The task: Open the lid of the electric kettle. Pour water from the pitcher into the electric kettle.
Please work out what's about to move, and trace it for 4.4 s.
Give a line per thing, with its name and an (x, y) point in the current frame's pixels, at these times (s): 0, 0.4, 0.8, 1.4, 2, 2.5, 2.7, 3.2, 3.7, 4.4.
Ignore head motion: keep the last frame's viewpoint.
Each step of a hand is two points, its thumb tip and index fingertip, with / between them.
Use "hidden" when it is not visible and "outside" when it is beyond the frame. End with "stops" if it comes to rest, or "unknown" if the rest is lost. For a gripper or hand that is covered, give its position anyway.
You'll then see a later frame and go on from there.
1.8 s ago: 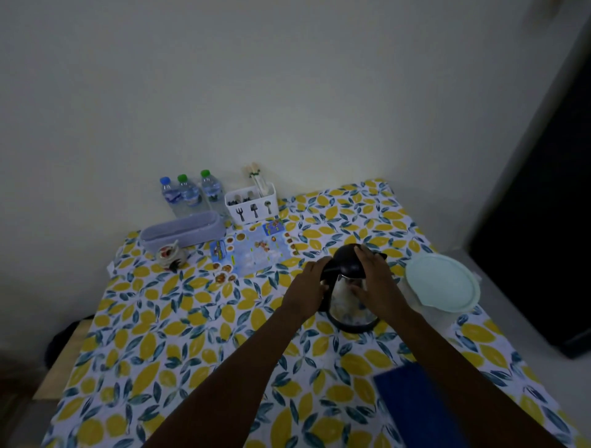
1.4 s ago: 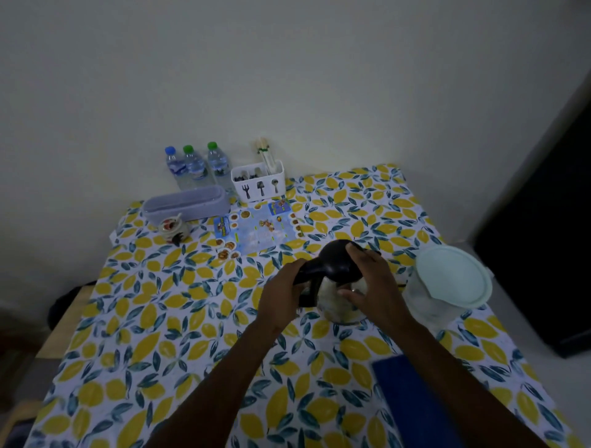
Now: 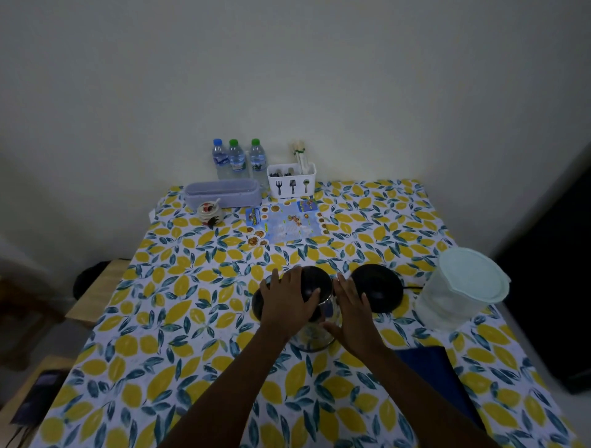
clear plastic pitcher with mint lid: (460, 290) (460, 290) (460, 290) (460, 290) (460, 290) (456, 283) (457, 287) (430, 294) (381, 270) (370, 257)
left hand: (316, 289)/(297, 268) (273, 275)/(277, 264) (263, 283)/(248, 273) (386, 302)/(382, 273) (500, 319)/(485, 267) (475, 309)/(485, 272) (471, 314)/(486, 278) (454, 332)/(457, 276) (402, 293)/(385, 242) (384, 273)/(348, 239)
right hand: (319, 319)/(338, 278) (318, 324)/(325, 283) (318, 329)/(319, 287) (435, 311)/(449, 280) (510, 275)/(503, 269) (492, 267)/(483, 288) (490, 279)/(499, 299) (468, 284)/(482, 304) (404, 231)/(414, 249) (367, 218)/(388, 225)

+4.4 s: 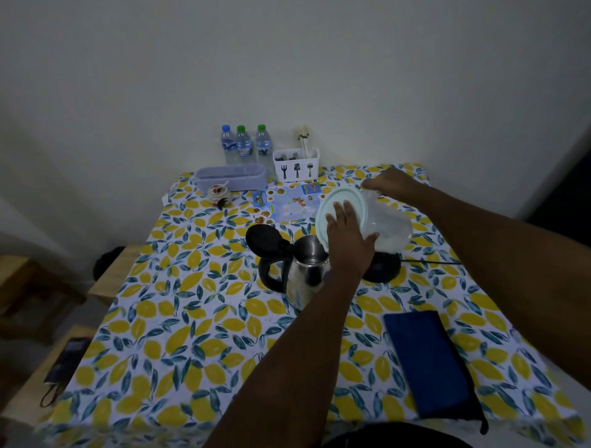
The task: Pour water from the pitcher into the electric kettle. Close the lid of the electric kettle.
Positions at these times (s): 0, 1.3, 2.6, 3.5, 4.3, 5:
clear plastic pitcher with mint lid: (365, 222) (360, 224) (370, 234) (449, 258) (457, 261) (457, 261)
left hand: (377, 234)/(344, 205) (370, 236)/(335, 208) (381, 249)/(365, 206) (462, 277)/(467, 241) (440, 276)/(433, 246) (292, 257)/(284, 239)
right hand: (362, 186)/(381, 191) (352, 187)/(372, 194) (389, 200)/(401, 215) (487, 245)/(492, 260) (467, 271)/(482, 246) (327, 285)/(340, 243)

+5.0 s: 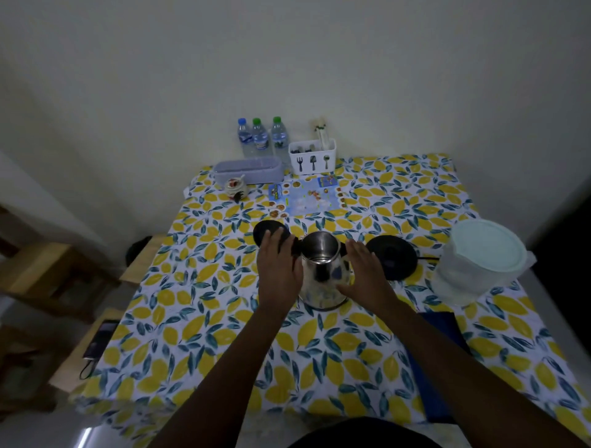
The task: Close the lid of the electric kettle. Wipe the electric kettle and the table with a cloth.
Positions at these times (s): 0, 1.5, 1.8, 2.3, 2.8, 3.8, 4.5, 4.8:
dark blue cloth: (440, 365) (440, 365) (437, 359) (436, 349) (356, 244) (318, 254) (353, 265) (348, 269)
left hand: (298, 255)/(290, 236) (372, 317)/(377, 298) (402, 349)/(405, 329) (397, 332)/(399, 313) (314, 268)/(315, 254) (293, 254)/(289, 244) (300, 251)/(300, 241) (301, 251)/(300, 241)
right hand: (334, 283)/(349, 240) (387, 318)/(400, 288) (416, 361)/(427, 333) (429, 342)/(426, 326) (359, 242)/(358, 223) (290, 233)/(306, 243) (335, 245)/(331, 248) (351, 259)/(345, 254)

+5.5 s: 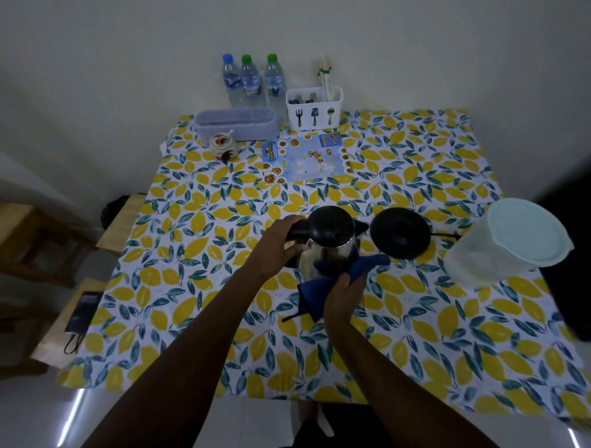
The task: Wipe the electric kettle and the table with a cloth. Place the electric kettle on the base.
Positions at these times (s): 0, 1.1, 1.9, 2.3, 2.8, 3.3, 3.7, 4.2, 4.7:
steel electric kettle with black lid and handle: (329, 246) (331, 213) (331, 213) (331, 213) (331, 213) (331, 213) (331, 213) (327, 218) (386, 195)
dark blue cloth: (331, 287) (366, 278) (343, 296) (348, 312) (379, 327) (418, 340) (418, 350) stops
left hand: (305, 243)/(303, 221) (297, 248)/(277, 227) (286, 303)/(272, 278) (284, 308)/(276, 282) (325, 326)/(318, 298) (367, 334)/(361, 298) (338, 264)/(333, 238) (301, 214)/(299, 196) (356, 187)/(355, 167)
right hand: (346, 277)/(361, 267) (345, 276)/(355, 258) (326, 301)/(327, 277) (338, 323)/(333, 298) (373, 333)/(372, 307) (400, 339)/(410, 313) (372, 258)/(384, 227) (326, 217)/(329, 178) (387, 192)/(402, 154)

